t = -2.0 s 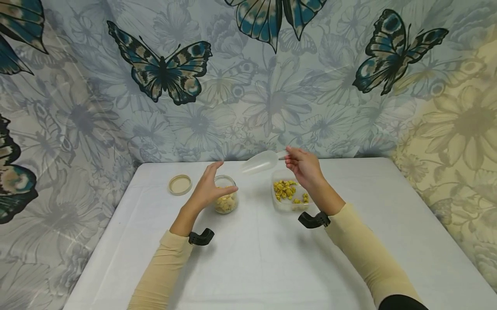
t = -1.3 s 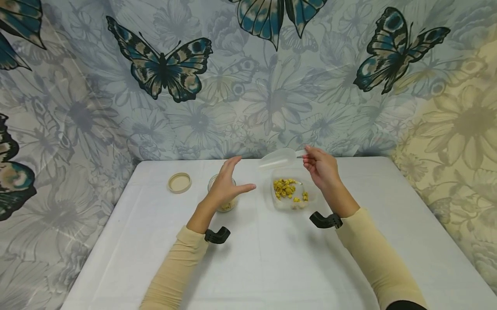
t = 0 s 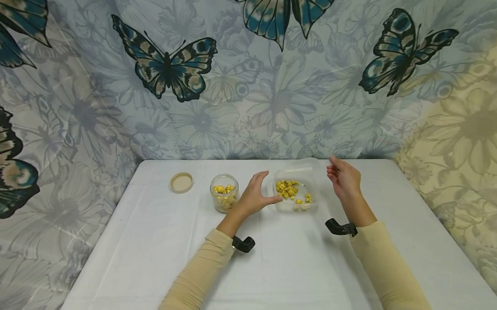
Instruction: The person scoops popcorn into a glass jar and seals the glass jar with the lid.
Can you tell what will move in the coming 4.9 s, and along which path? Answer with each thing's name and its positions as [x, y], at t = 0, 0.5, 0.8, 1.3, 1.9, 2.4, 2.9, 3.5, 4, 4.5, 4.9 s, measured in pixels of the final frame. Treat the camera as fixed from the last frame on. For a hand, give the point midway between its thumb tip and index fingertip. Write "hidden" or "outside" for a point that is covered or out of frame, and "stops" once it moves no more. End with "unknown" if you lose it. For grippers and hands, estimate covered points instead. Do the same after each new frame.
clear plastic scoop: [306, 167] [307, 174] [307, 176] [305, 179] [301, 185] [300, 188] stops
scoopful of yellow popcorn: [287, 189] [287, 189] [287, 189] [287, 189] [287, 195] [291, 197] [292, 199] [289, 196] [289, 195] stops
left hand: [282, 184] [284, 189] [286, 191] [289, 192] unknown
right hand: [338, 158] [340, 164] [340, 163] [333, 165] [326, 172] [324, 175] [324, 181] [325, 182] [326, 182] stops

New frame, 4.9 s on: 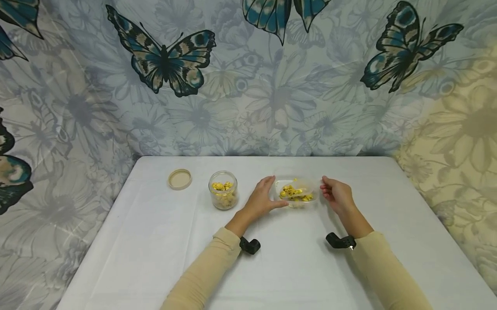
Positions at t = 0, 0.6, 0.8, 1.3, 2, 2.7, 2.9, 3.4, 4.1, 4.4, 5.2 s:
clear plastic scoop: [300, 187] [301, 186] [301, 185] [301, 183] [297, 179] [291, 174] [287, 172] [283, 171] [272, 169] [265, 169] [254, 170]
scoopful of yellow popcorn: [291, 190] [293, 188] [293, 188] [292, 185] [288, 182] [281, 176] [278, 175] [273, 173] [262, 172] [254, 173] [244, 174]
left hand: [288, 189] [288, 189] [287, 189] [286, 189] [282, 183] [278, 177] [276, 176] [273, 174] [259, 173] [252, 173] [235, 177]
right hand: [329, 179] [332, 175] [332, 175] [332, 171] [328, 167] [322, 161] [320, 158] [314, 156] [303, 155] [295, 156] [285, 158]

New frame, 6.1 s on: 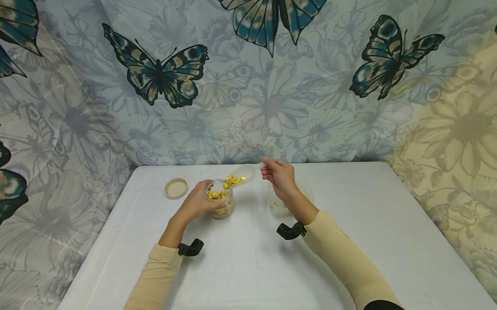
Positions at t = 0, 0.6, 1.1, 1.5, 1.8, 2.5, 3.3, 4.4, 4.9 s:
clear plastic scoop: [242, 175] [237, 172] [238, 172] [240, 172] [239, 173] [243, 174] [255, 172] [292, 183] [293, 190]
scoopful of yellow popcorn: [232, 181] [228, 181] [219, 191] [219, 191] [219, 191] [219, 191] [219, 191] hidden hidden
right hand: [269, 159] [260, 154] [260, 154] [264, 155] [265, 156] [269, 157] [285, 158] [323, 172] [323, 179]

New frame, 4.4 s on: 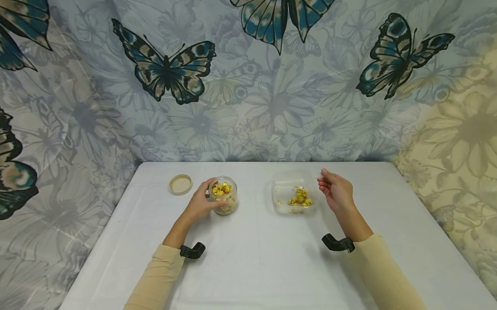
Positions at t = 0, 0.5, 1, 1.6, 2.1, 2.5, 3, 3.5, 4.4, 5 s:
clear plastic scoop: [297, 181] [298, 188] stops
right hand: [328, 171] [328, 178] [327, 181] [330, 180] [334, 178] [330, 175] [310, 174] [290, 175] [258, 179] [239, 188]

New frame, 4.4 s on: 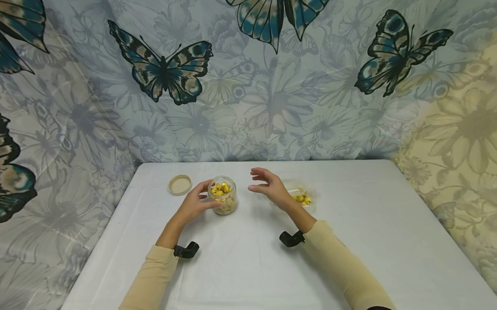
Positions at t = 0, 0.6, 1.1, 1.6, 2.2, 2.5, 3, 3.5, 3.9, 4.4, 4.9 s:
left hand: [224, 192] [223, 192] [222, 192] [223, 192] [213, 186] [204, 182] [193, 180] [187, 183] [184, 186] [186, 187] [190, 187]
right hand: [256, 178] [238, 188] [230, 189] stops

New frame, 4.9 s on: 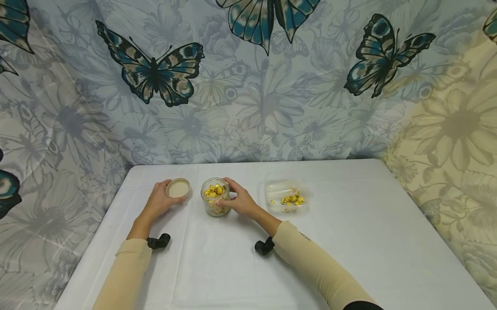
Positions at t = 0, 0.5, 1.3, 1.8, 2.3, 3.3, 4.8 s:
round beige jar lid: [178, 189] [181, 190] [186, 190] [191, 184] [209, 183] [215, 188] [215, 186]
left hand: [182, 189] [187, 189] [192, 190] [198, 182] [217, 181] [225, 187] [225, 184]

